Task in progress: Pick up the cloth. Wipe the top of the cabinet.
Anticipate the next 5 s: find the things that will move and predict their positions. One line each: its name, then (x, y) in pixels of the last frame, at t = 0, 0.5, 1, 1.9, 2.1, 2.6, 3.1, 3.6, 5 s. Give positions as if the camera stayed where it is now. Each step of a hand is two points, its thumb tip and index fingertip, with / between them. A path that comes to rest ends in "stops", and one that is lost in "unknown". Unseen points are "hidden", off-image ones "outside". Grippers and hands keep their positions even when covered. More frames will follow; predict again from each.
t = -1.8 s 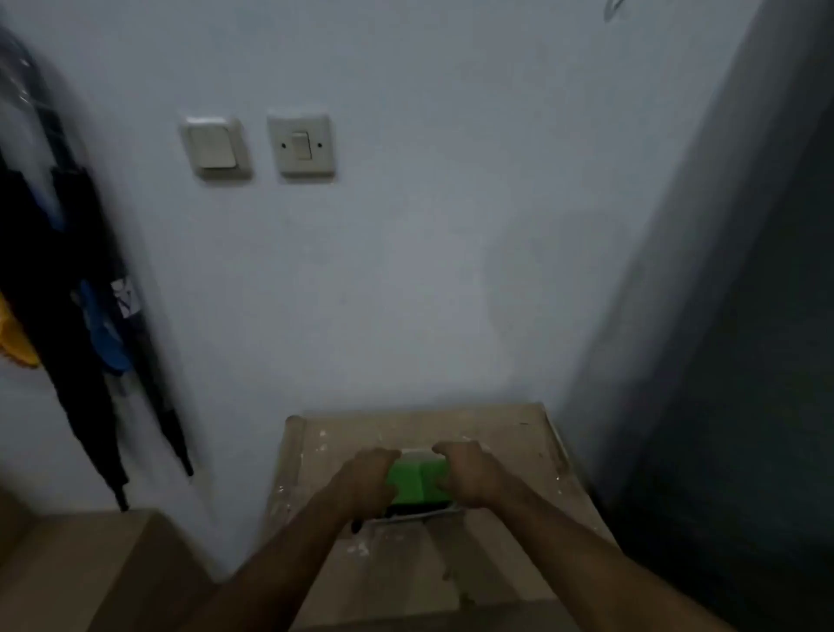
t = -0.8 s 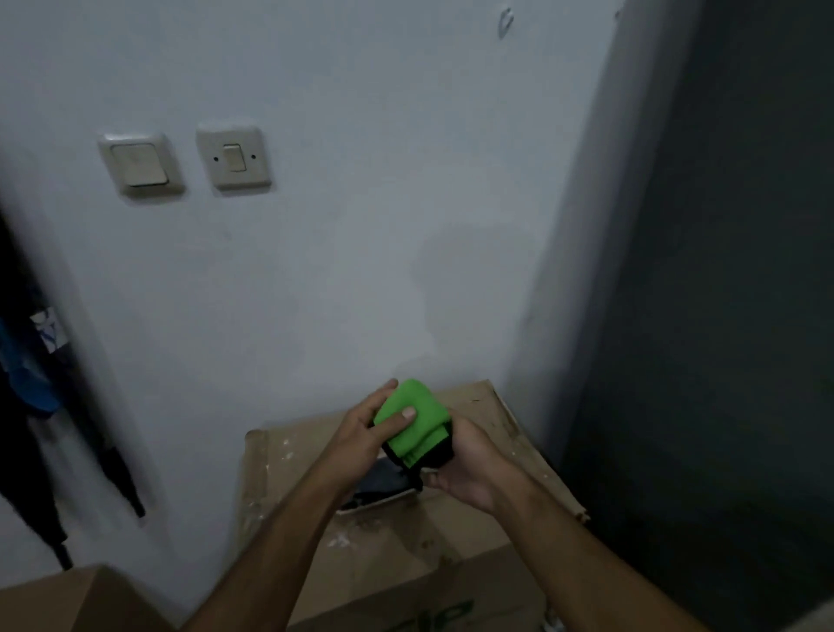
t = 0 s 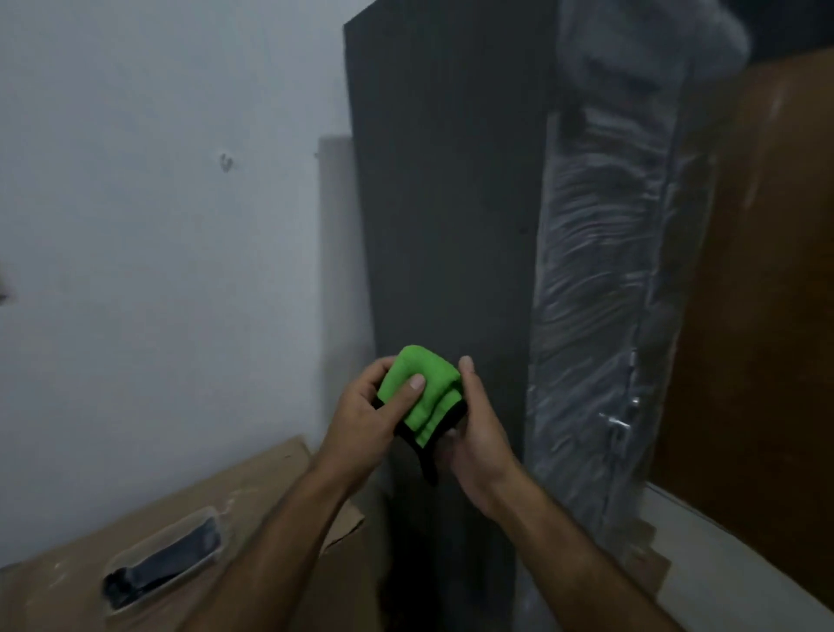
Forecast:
green cloth with black trim: (421, 395) (749, 333) (803, 307) (769, 121) (771, 85) (741, 53) (735, 77) (735, 80) (733, 38)
left hand: (421, 382)/(421, 369) (713, 301)/(759, 320) (785, 310)/(809, 301) (760, 89)/(745, 82) (763, 50)/(736, 28) (746, 52)/(716, 12) (750, 53)/(720, 10) (748, 50)/(717, 12) (733, 31)/outside
right hand: (454, 360)/(415, 379) (765, 358)/(762, 303) outside/(793, 296) (785, 96)/(791, 97) (779, 71)/(787, 64) (738, 70)/(743, 44) (736, 91)/(734, 72) (732, 93)/(733, 73) (730, 52)/(732, 30)

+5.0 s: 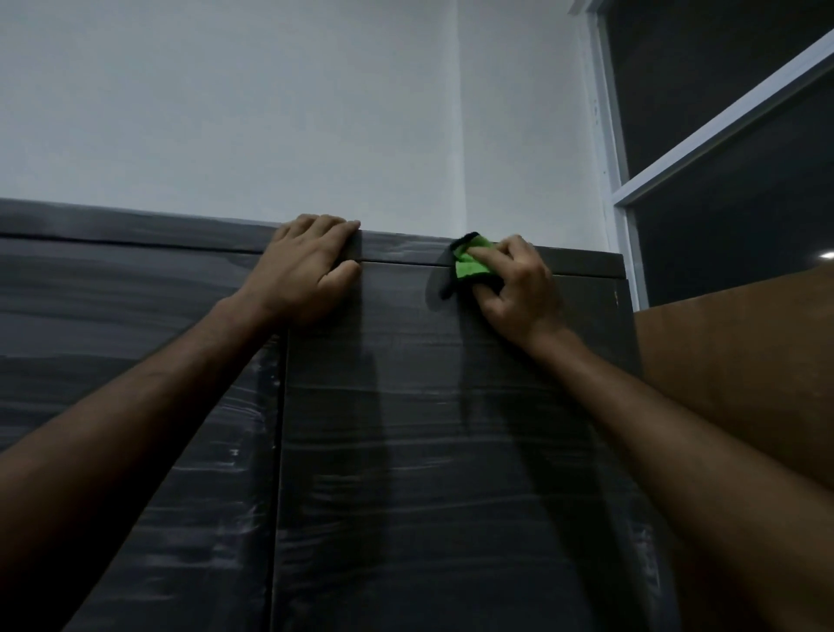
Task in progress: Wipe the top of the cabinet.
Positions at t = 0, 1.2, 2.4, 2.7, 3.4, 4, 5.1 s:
green cloth with black trim: (476, 262) (422, 277) (384, 253) (350, 262) (191, 259) (231, 240) (110, 258)
left hand: (355, 262)/(351, 223) (273, 261)/(274, 220) (234, 256)/(251, 213) (137, 259)/(153, 206) outside outside outside
right hand: (476, 280)/(471, 251) (378, 295)/(394, 271) (340, 246)/(342, 232) (320, 281)/(316, 259) (160, 276)/(166, 246) (199, 243)/(217, 215) (75, 270)/(93, 238)

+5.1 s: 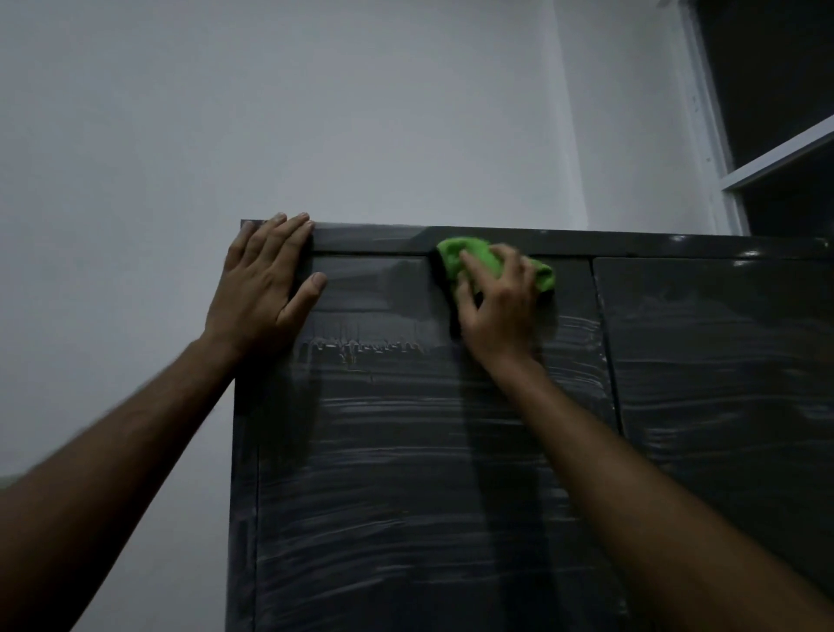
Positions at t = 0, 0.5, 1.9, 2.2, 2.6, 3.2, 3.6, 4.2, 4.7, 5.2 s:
green cloth with black trim: (489, 268) (449, 251) (293, 292) (277, 283) (288, 318) (331, 304) (368, 329) (507, 289) (497, 311) (552, 372)
left hand: (318, 269)/(305, 221) (291, 255)/(284, 219) (182, 211)/(245, 204) (179, 209)/(252, 212) (196, 215)/(260, 217) (248, 257)/(271, 234) (310, 313)/(310, 272) (333, 339)/(319, 278) (360, 345)/(352, 290) (377, 353)/(365, 296)
right hand: (465, 279)/(466, 253) (420, 252)/(427, 226) (275, 313)/(264, 290) (247, 302)/(238, 275) (269, 347)/(257, 326) (306, 337)/(293, 310) (344, 357)/(334, 337) (497, 307)/(489, 280) (485, 331)/(470, 307) (544, 388)/(528, 371)

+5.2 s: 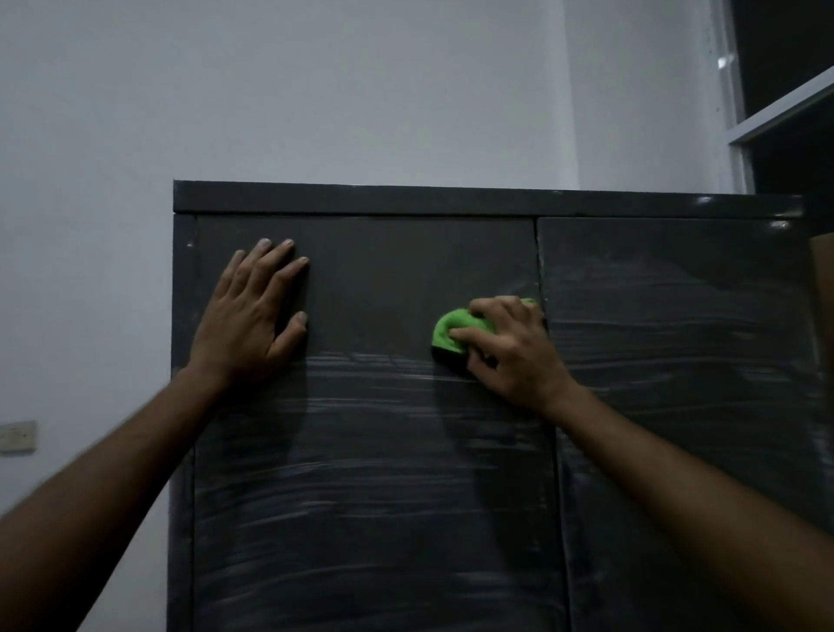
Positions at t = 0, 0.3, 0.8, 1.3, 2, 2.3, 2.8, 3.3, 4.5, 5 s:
green cloth with black trim: (482, 332) (507, 305) (569, 306) (607, 255) (626, 308) (613, 312) (647, 314) (698, 292) (778, 305) (791, 283)
left hand: (305, 311)/(298, 257) (305, 312)/(298, 256) (305, 312)/(296, 257) (304, 313)/(295, 258) (315, 309)/(292, 258) (333, 311)/(296, 258) (542, 333)/(521, 289) (572, 324)/(550, 273) stops
right hand: (473, 347)/(459, 331) (500, 320)/(485, 298) (562, 321)/(551, 303) (600, 270)/(595, 254) (622, 325)/(615, 303) (611, 327)/(606, 300) (644, 324)/(644, 302) (694, 298)/(695, 280) (780, 326)/(761, 299) (792, 304)/(779, 277)

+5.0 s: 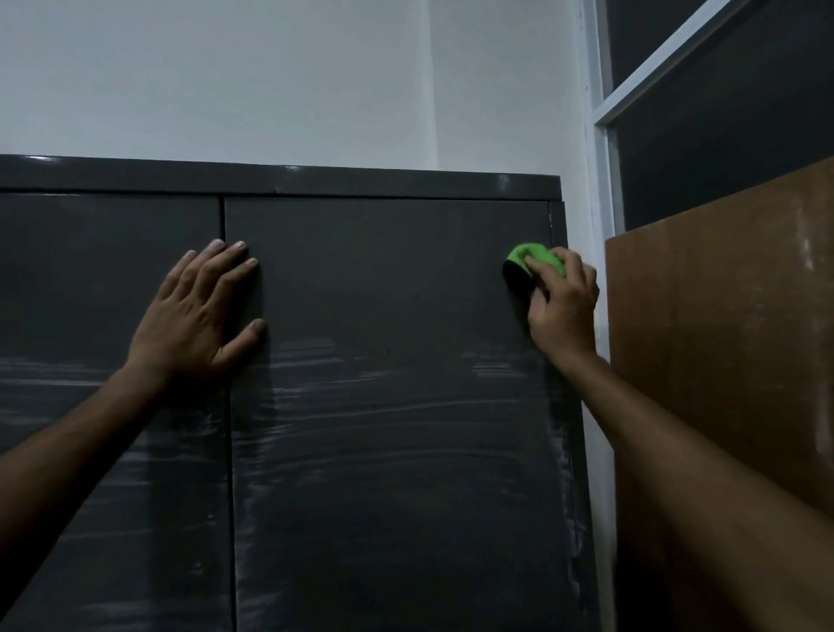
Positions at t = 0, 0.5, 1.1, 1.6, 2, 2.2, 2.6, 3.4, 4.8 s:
green cloth with black trim: (540, 270) (525, 308) (511, 363) (468, 307) (460, 297) (479, 364) (542, 356) (480, 362) (352, 337)
left hand: (261, 319)/(246, 257) (260, 318)/(244, 256) (261, 318)/(244, 256) (260, 319)/(243, 256) (259, 318)/(244, 255) (261, 318)/(245, 255) (261, 318)/(246, 255) (260, 321)/(243, 256) (241, 308)/(245, 259)
right hand: (540, 293)/(529, 263) (523, 334)/(509, 305) (505, 378)/(495, 358) (458, 326)/(451, 302) (450, 313)/(444, 292) (470, 379)/(461, 363) (540, 368)/(541, 344) (482, 386)/(466, 357) (334, 353)/(331, 329)

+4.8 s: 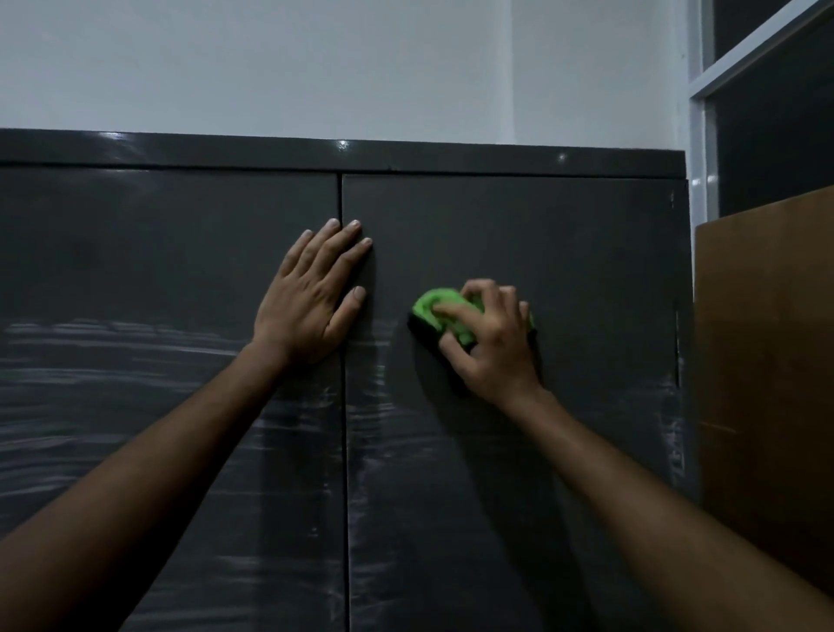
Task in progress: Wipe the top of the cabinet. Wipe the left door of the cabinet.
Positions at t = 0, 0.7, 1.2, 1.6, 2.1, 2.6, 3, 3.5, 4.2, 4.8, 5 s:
green cloth with black trim: (463, 318) (360, 371) (379, 369) (294, 328) (222, 369) (82, 384) outside outside (4, 394) outside outside
left hand: (359, 285)/(360, 237) (330, 333)/(337, 295) (354, 419)/(371, 356) (313, 364)/(321, 319) (246, 409)/(263, 366) (122, 413)/(135, 369) (42, 420)/(51, 372) outside (41, 414)/(33, 377) outside (24, 270)/(9, 239)
right hand: (445, 334)/(440, 309) (349, 392)/(342, 333) (405, 319)/(401, 314) (379, 283)/(373, 254) (373, 288)/(370, 255) (368, 289)/(369, 254) stops

